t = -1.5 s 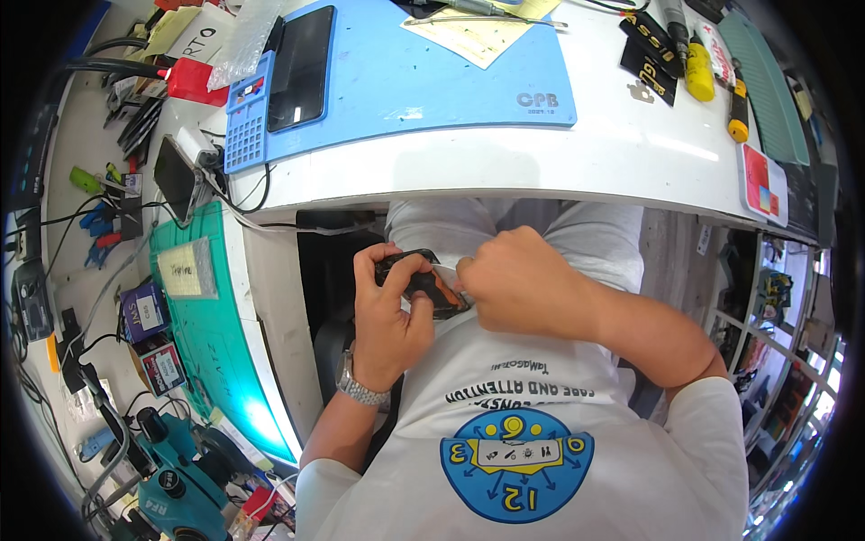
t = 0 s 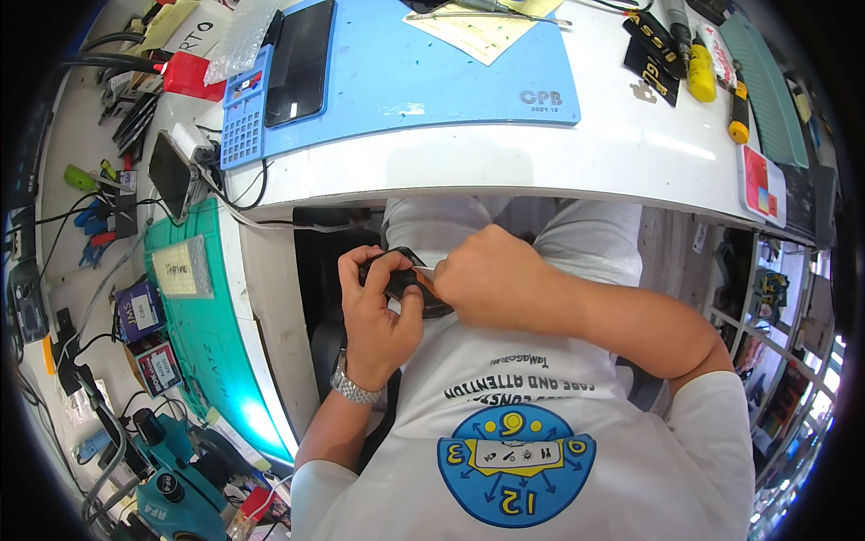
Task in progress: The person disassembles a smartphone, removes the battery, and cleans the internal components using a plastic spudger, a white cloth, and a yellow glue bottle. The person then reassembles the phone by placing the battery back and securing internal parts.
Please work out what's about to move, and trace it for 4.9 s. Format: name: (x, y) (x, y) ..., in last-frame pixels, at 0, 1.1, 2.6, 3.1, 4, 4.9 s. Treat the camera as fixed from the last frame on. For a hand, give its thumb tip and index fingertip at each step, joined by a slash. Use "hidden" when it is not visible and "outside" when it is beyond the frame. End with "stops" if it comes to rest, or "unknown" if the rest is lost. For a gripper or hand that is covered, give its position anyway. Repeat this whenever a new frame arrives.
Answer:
opened smartphone chassis: (408, 279) (415, 288) (404, 280) (404, 278) (385, 275) (394, 280)
white plastic spudger: (427, 272) (436, 277) (571, 109) stops
yellow squeeze bottle: (700, 70) (700, 70) (729, 72) (476, 283) (425, 306) (448, 308)
orange pull tab: (426, 281) (434, 295) (410, 290) (400, 286) (378, 284) (391, 289)
left hand: (407, 290)/(403, 263) (396, 301)/(402, 277) (380, 263)/(371, 257) (358, 279)/(364, 259) (358, 285)/(360, 269) (364, 271)/(363, 265)
right hand: (463, 294)/(466, 288) (465, 274)/(465, 272) (709, 68)/(729, 79) (474, 306)/(473, 258) (432, 329)/(414, 281) (454, 327)/(438, 285)

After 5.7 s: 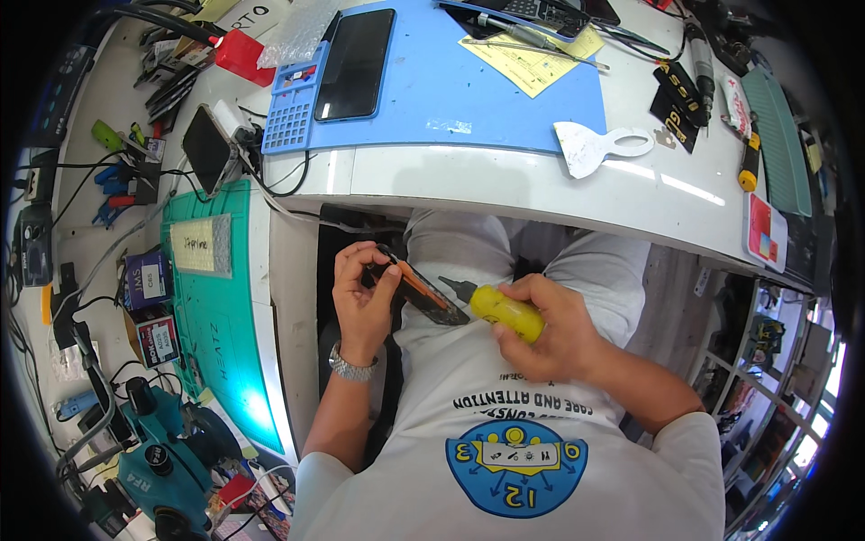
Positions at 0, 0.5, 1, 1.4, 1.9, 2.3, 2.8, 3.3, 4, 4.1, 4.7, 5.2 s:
opened smartphone chassis: (423, 288) (432, 287) (437, 287) (433, 293) (433, 294) (436, 289) (436, 295) (432, 295) (421, 298) (419, 300) (422, 293) (415, 268)
white plastic spudger: (600, 146) (600, 146) (600, 146) (600, 161) (457, 279) (451, 284) (452, 294) (444, 294) (439, 303) (438, 305) (432, 295) (427, 288)
yellow squeeze bottle: (504, 311) (513, 285) (661, 114) (674, 113) stops
orange pull tab: (423, 287) (437, 290) (446, 293) (437, 297) (441, 295) (445, 294) (441, 303) (436, 306) (425, 311) (423, 313) (417, 297) (423, 286)
left hand: (395, 270)/(386, 260) (419, 278)/(406, 259) (413, 286)/(419, 261) (402, 301)/(411, 273) (406, 299)/(419, 274) (415, 296)/(423, 271) (423, 274)/(411, 269) (411, 278)/(402, 275) (398, 287)/(388, 286) (396, 289)/(385, 288) (397, 289)/(390, 276) (410, 279)/(398, 258)
right hand: (498, 330)/(507, 296) (508, 307)/(518, 266) (648, 135)/(668, 96) (610, 197)/(591, 157) (482, 298)/(481, 290) (477, 306)/(478, 298) (487, 303)/(479, 299) (479, 307)/(472, 300) (469, 334)/(471, 320) (469, 336)/(471, 323) (466, 314)/(476, 297) (438, 306)/(444, 277)

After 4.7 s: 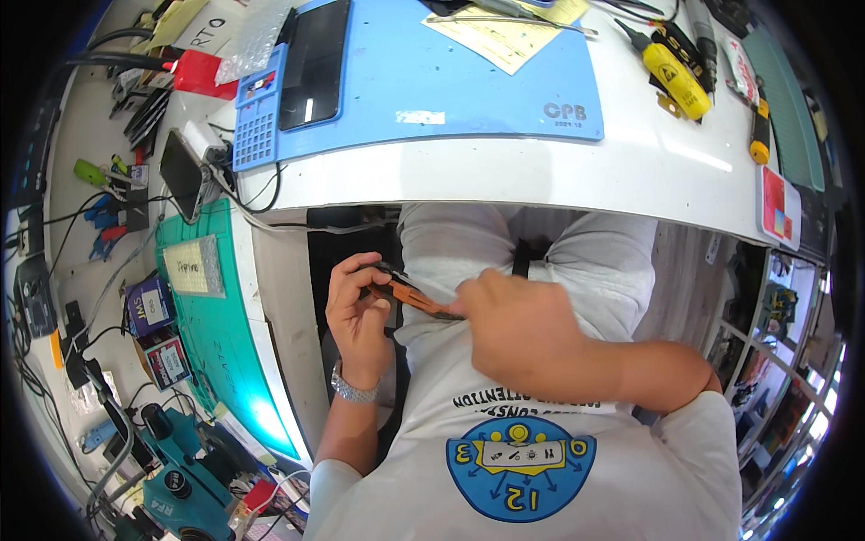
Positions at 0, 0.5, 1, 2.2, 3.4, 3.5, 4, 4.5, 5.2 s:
opened smartphone chassis: (418, 292) (408, 266) (429, 284) (422, 280) (417, 296) (407, 293) (411, 286) (413, 293) (420, 295)
white plastic spudger: (428, 293) (423, 285) (448, 243) (428, 252) (432, 276) (475, 237) (469, 250) (437, 287) (434, 291)
orange pull tab: (412, 296) (419, 285) (425, 273) hidden hidden (391, 285) (403, 282) (405, 291) (420, 298)
left hand: (391, 290)/(382, 278) (405, 278)/(389, 258) (410, 273)/(394, 257) (431, 281)/(413, 256) (390, 265)/(378, 265) (361, 269)/(357, 272) (371, 270)/(362, 266) (383, 279)/(368, 278) (399, 282)/(385, 280)
right hand: (462, 315)/(470, 296) (436, 303)/(439, 272) (432, 271)/(437, 261) (439, 277)/(443, 260) (446, 292)/(450, 274) (478, 262)/(484, 250) (458, 296)/(482, 261) (464, 307)/(463, 295) (480, 314)/(466, 302)

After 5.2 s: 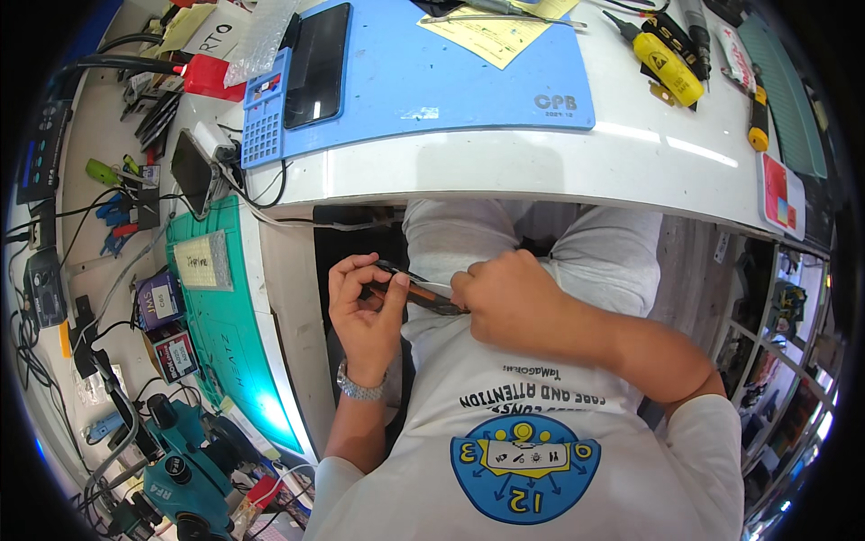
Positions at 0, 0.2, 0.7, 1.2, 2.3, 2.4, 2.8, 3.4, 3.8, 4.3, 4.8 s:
opened smartphone chassis: (422, 289) (423, 291) (409, 285) (421, 284) (413, 256) (413, 255) (423, 271) (422, 260) (419, 254) (410, 253) (382, 277)
black phone battery: hidden hidden hidden hidden hidden hidden hidden (388, 274) (396, 289) (383, 284) (368, 334)
white plastic spudger: (437, 285) (440, 283) hidden hidden (421, 287) (422, 284) (432, 260) (448, 232) (446, 229) (393, 322) (398, 368)
orange pull tab: (422, 292) (421, 295) (419, 298) (413, 277) hidden hidden hidden hidden hidden hidden hidden
left hand: (402, 277)/(388, 274) (400, 279)/(387, 279) (402, 283)/(388, 283) (388, 267)/(379, 262) (403, 267)/(398, 249) (410, 260)/(399, 247) (412, 253)/(400, 245) (402, 276)/(385, 226) (397, 268)/(367, 219) (363, 254)/(358, 226) (344, 299)/(337, 264)
right hand: (482, 308)/(468, 296) (485, 293)/(473, 290) (461, 319)/(464, 309) (471, 286)/(468, 269) (447, 288)/(442, 270) (442, 287)/(443, 269) (442, 274)/(445, 256) (442, 250)/(450, 251) (429, 271)/(449, 233) (410, 338)/(415, 301) (405, 340)/(411, 320)

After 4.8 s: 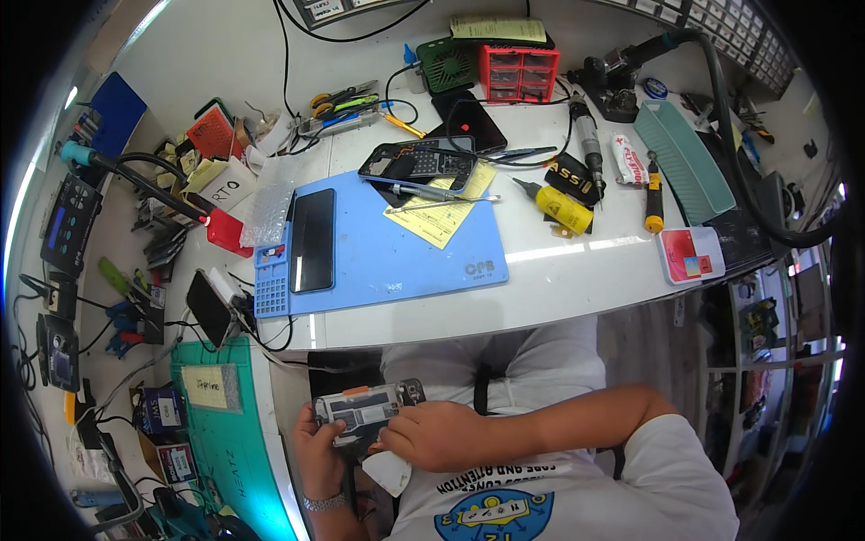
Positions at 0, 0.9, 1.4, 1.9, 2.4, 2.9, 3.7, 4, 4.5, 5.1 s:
opened smartphone chassis: (368, 407) (356, 379) (365, 376) (341, 370) (354, 369) (366, 367) (381, 376) (382, 376) (385, 375) (393, 368)
black phone battery: (362, 446) (415, 364) (418, 365) (521, 322) (569, 273) (569, 273) (569, 273) (573, 275) (560, 265) (542, 277)
white plastic spudger: (388, 471) (458, 321) (475, 339) (573, 288) (599, 210) (618, 226) stops
orange pull tab: hidden (430, 352) (444, 355) (552, 302) (575, 254) (566, 248) (621, 250) (644, 252) stops
left hand: (338, 424)/(331, 397) (387, 398)/(358, 360) (383, 393)/(372, 358) (362, 377)/(344, 344) (375, 378)/(353, 343) (389, 386)/(366, 342) (404, 395)/(384, 350) (406, 396)/(386, 351) (409, 397)/(393, 351) (341, 375)/(395, 334)
right hand: (392, 450)/(395, 434) (425, 344)/(424, 333) (421, 370)/(428, 351) (526, 313)/(542, 262) (594, 229)/(610, 206) (577, 259)/(570, 247) (623, 251)/(618, 228) (575, 311)/(582, 259) (576, 296)/(571, 272) (548, 233)/(551, 273)

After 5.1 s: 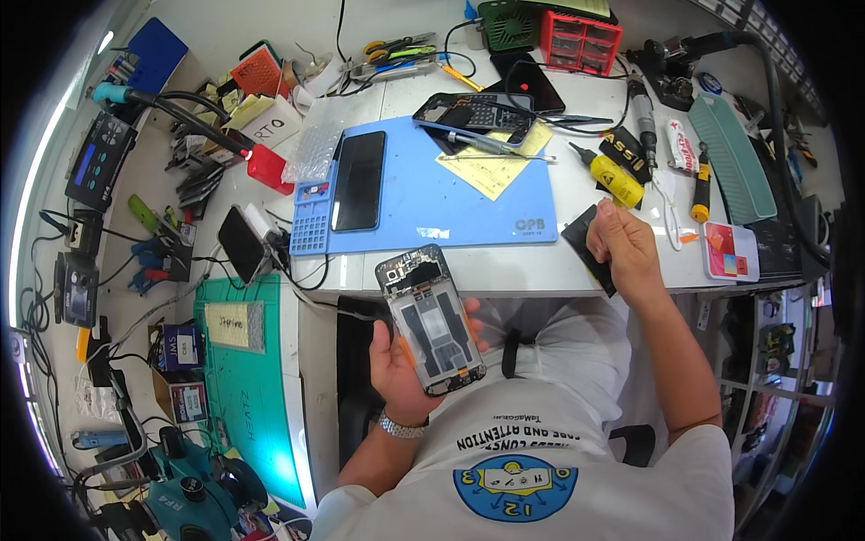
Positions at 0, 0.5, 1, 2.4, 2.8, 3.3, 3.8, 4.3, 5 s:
opened smartphone chassis: (430, 321) (433, 311) (409, 319) (411, 359) (402, 366) (392, 338) (392, 333) (386, 291) (382, 267)
left hand: (374, 322)/(436, 286) (384, 323)/(439, 278) (363, 352)/(412, 291) (452, 405)/(402, 303) (444, 399)/(387, 308) (333, 363)/(375, 297) (330, 359)/(384, 296) (338, 339)/(369, 254) (319, 289)/(379, 220)
right hand: (602, 202)/(599, 243) (477, 319)/(488, 298) (441, 315)/(446, 309) (458, 374)/(456, 369) (451, 370)/(445, 365) (427, 335)/(436, 319) (434, 330)/(437, 321) (423, 289)/(419, 282) (400, 326)/(397, 292)

